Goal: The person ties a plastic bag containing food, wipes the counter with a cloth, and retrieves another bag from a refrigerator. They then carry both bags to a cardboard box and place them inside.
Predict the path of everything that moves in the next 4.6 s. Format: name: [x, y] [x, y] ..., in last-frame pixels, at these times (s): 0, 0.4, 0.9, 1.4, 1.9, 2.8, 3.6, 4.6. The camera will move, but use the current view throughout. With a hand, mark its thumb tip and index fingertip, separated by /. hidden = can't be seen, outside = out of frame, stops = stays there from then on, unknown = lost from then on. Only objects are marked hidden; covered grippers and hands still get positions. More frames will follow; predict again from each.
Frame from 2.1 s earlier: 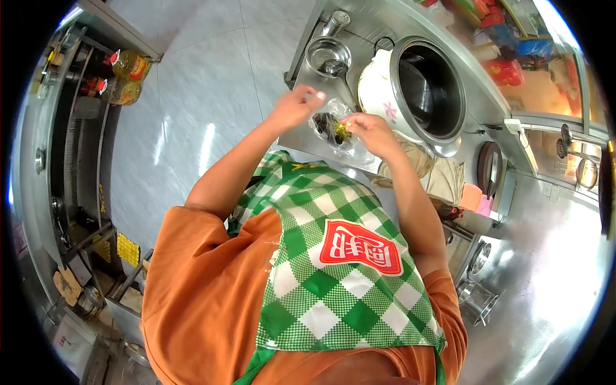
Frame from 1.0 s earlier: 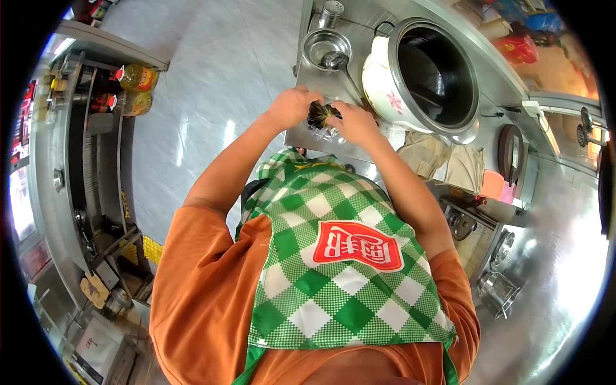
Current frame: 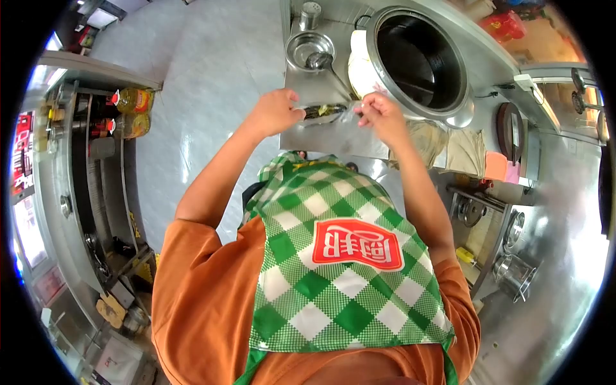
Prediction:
small clear plastic bag of dark food: [322, 114] [330, 115] [337, 121] [330, 123] [324, 119] [332, 116] [329, 120] [338, 120]
left hand: [300, 110]/[293, 102] [316, 112]/[312, 114] [342, 117]/[340, 112] [341, 102]/[335, 108] [333, 106]/[331, 107] [324, 112]/[323, 113] [289, 118]/[291, 122] [337, 113]/[339, 110]
right hand: [362, 106]/[360, 107] [362, 112]/[361, 111] [343, 109]/[341, 103] [335, 108]/[337, 103] [338, 119]/[337, 116] [344, 101]/[346, 99] [364, 117]/[368, 118] [348, 105]/[345, 96]

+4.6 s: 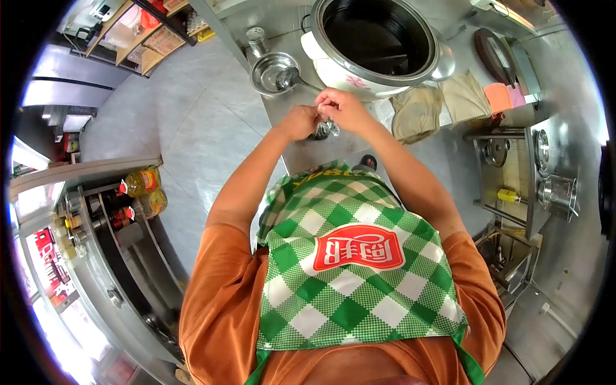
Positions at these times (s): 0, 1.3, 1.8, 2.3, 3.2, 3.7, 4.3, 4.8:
left hand: [319, 120]/[320, 117] [313, 123]/[312, 120] [313, 121]/[313, 118] [311, 116]/[308, 116] [310, 126]/[307, 126] [308, 133]/[306, 130] [310, 132]/[305, 133] [305, 131]/[304, 134]
right hand: [323, 110]/[317, 103] [338, 143]/[339, 139] [331, 112]/[325, 109] [313, 115]/[310, 113] [321, 121]/[319, 116] [323, 121]/[318, 116] [321, 133]/[317, 130] [319, 132]/[313, 129]

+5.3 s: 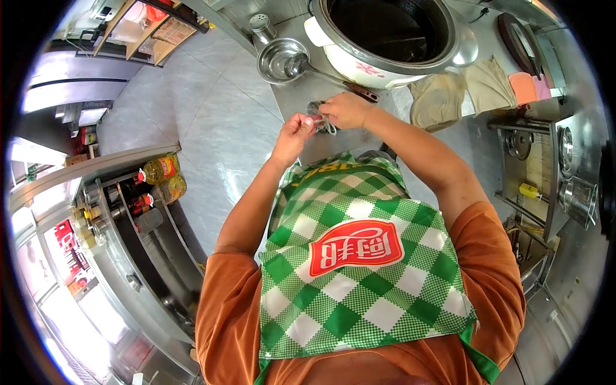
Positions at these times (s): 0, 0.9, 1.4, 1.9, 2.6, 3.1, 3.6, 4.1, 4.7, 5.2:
small clear plastic bag of dark food: [321, 119] [321, 119] [327, 113] [329, 112] [196, 142] [123, 145] [146, 178] [99, 169] [93, 138] [91, 116]
left hand: [311, 120]/[312, 125] [324, 143]/[318, 143] [326, 118]/[319, 125] [334, 114]/[331, 129] [175, 122]/[180, 132] [122, 146]/[124, 155] [141, 170]/[143, 178] [98, 167]/[105, 172] [110, 162]/[117, 169] [89, 117]/[93, 120]
right hand: [330, 116]/[328, 114] [326, 112]/[327, 113] [324, 125]/[324, 121] [321, 119]/[321, 114] [272, 110]/[276, 103] [207, 113]/[213, 111] [198, 75]/[204, 77] [66, 140]/[60, 140] [39, 201]/[34, 203] [42, 140]/[40, 140]

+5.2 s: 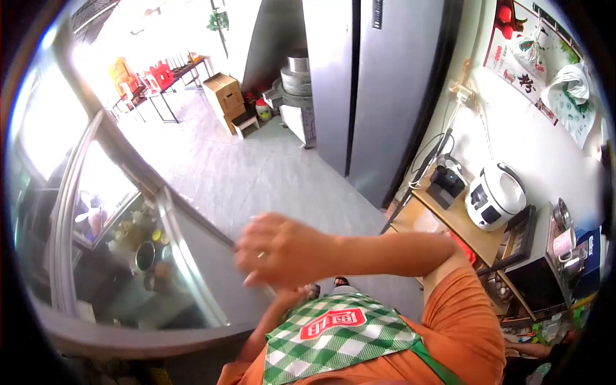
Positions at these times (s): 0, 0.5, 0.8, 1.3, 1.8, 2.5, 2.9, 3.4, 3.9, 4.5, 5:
small clear plastic bag of dark food: [312, 291] [344, 184] [350, 161] [365, 138] [362, 120] [335, 107] [334, 95] [327, 86] [318, 90] [313, 94] [305, 103]
narrow gray freezer door: [329, 77] [329, 77] [329, 77] [332, 55] [340, 40] [302, 28] [292, 34] [293, 42] stops
wide gray refrigerator door with control panel: [397, 96] [397, 96] [397, 96] [397, 96] [397, 96] [397, 96] [397, 96] [397, 96] [397, 96] [397, 96] [412, 56]
left hand: [310, 288]/[304, 293] [333, 176]/[331, 174] [343, 150]/[343, 147] [346, 72]/[353, 66] [357, 74]/[359, 72] [306, 73]/[307, 69] [288, 70]/[290, 66] [301, 80]/[299, 78] [319, 92]/[319, 93] [316, 95]/[309, 97] [307, 103]/[300, 106]
right hand: [254, 283]/[249, 262] [337, 174]/[336, 172] [344, 150]/[346, 155] [359, 121]/[362, 130] [359, 118]/[362, 125] [336, 104]/[337, 109] [335, 93]/[338, 98] [324, 84]/[328, 88] [316, 83]/[320, 87] [324, 92]/[328, 94] [358, 89]/[360, 91]

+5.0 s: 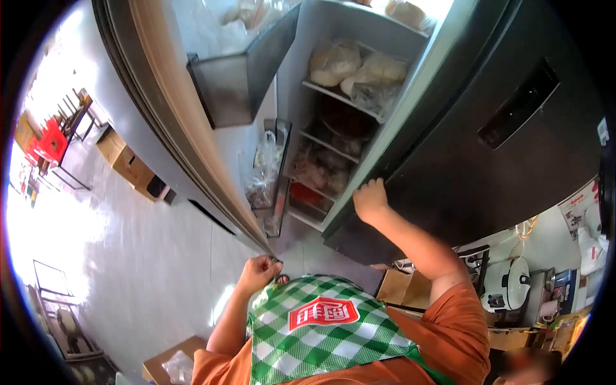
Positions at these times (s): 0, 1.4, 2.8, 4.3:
small clear plastic bag of dark food: [274, 264] [268, 267] [265, 303] [272, 249]
wide gray refrigerator door with control panel: [481, 159] [451, 191] [451, 200] [499, 300]
left hand: [280, 265]/[267, 273] [272, 271]/[263, 275] [263, 297]/[253, 303] [279, 229]/[259, 238]
right hand: [361, 198]/[362, 197] [336, 239]/[342, 233] [364, 217]/[366, 215] [402, 339]/[406, 339]

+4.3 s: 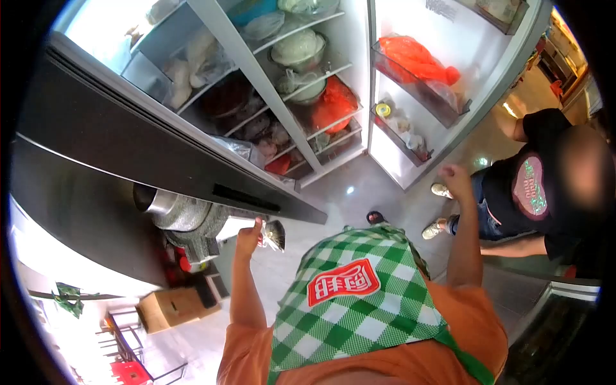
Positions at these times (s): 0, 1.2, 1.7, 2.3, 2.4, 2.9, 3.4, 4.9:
small clear plastic bag of dark food: [274, 235] [288, 282] [280, 249] [282, 236] [286, 231] [277, 243] [272, 238] [272, 240]
narrow gray freezer door: [154, 159] [175, 99] [112, 87] stops
left hand: [259, 219]/[261, 240] [270, 269]/[279, 283] [266, 241]/[275, 259] [269, 232]/[280, 250] [275, 226]/[285, 244] [263, 236]/[274, 254] [257, 231]/[269, 250] [257, 236]/[270, 255]
right hand: [440, 172]/[444, 168] [265, 149]/[262, 130] outside outside outside outside outside [306, 36]/[314, 21]

